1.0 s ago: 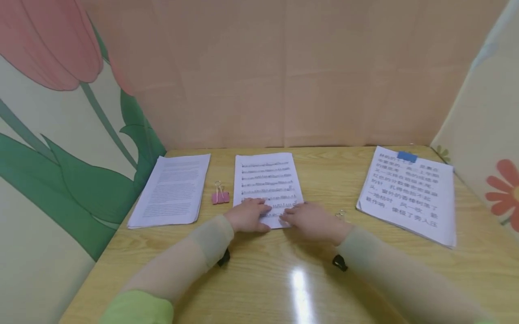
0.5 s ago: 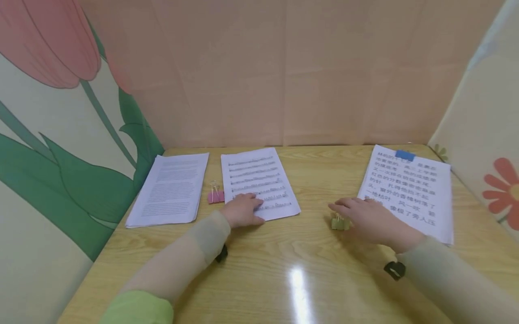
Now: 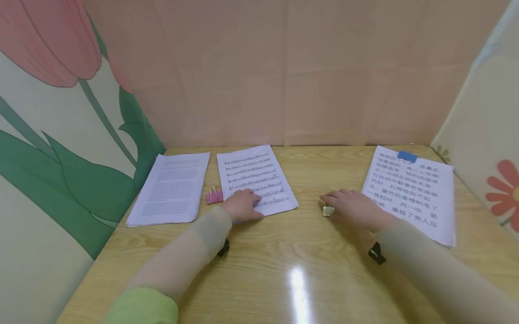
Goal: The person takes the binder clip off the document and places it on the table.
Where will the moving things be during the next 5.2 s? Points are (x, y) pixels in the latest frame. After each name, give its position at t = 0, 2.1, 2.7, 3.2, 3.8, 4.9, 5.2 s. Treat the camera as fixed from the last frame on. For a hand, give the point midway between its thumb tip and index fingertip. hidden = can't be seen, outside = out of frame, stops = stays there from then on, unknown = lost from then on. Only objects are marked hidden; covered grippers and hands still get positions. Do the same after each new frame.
yellow binder clip: (328, 211) (311, 190) (311, 190) (311, 190) (302, 177) hidden hidden
document with large Chinese text: (410, 193) (384, 215) (368, 233) (361, 240) (362, 240) (359, 232) (348, 225)
blue binder clip: (407, 157) (376, 171) (355, 183) (352, 188) (353, 187) (352, 177) (340, 169)
right hand: (335, 208) (396, 218) (378, 238) (373, 245) (374, 246) (371, 236) (360, 217)

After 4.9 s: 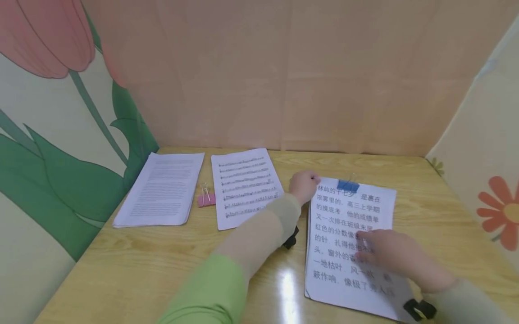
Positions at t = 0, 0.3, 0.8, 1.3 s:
document with large Chinese text: (353, 243) (342, 236) (316, 231) (300, 232)
blue binder clip: (348, 186) (336, 178) (309, 169) (293, 170)
left hand: (330, 178) (317, 171) (288, 166) (272, 167)
right hand: (365, 246) (355, 227) (331, 189) (304, 156)

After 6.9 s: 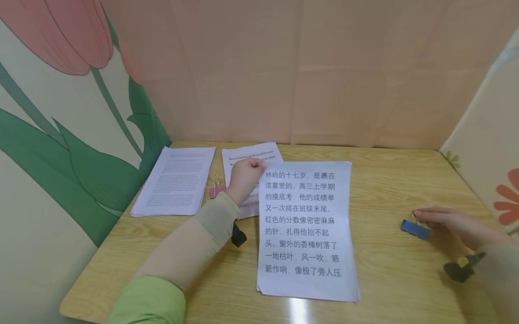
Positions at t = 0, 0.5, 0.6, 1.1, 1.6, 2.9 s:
document with large Chinese text: (306, 227) (306, 227) (306, 228) (322, 233) (341, 241) (354, 232)
left hand: (276, 163) (277, 164) (277, 164) (295, 166) (315, 176) (321, 188)

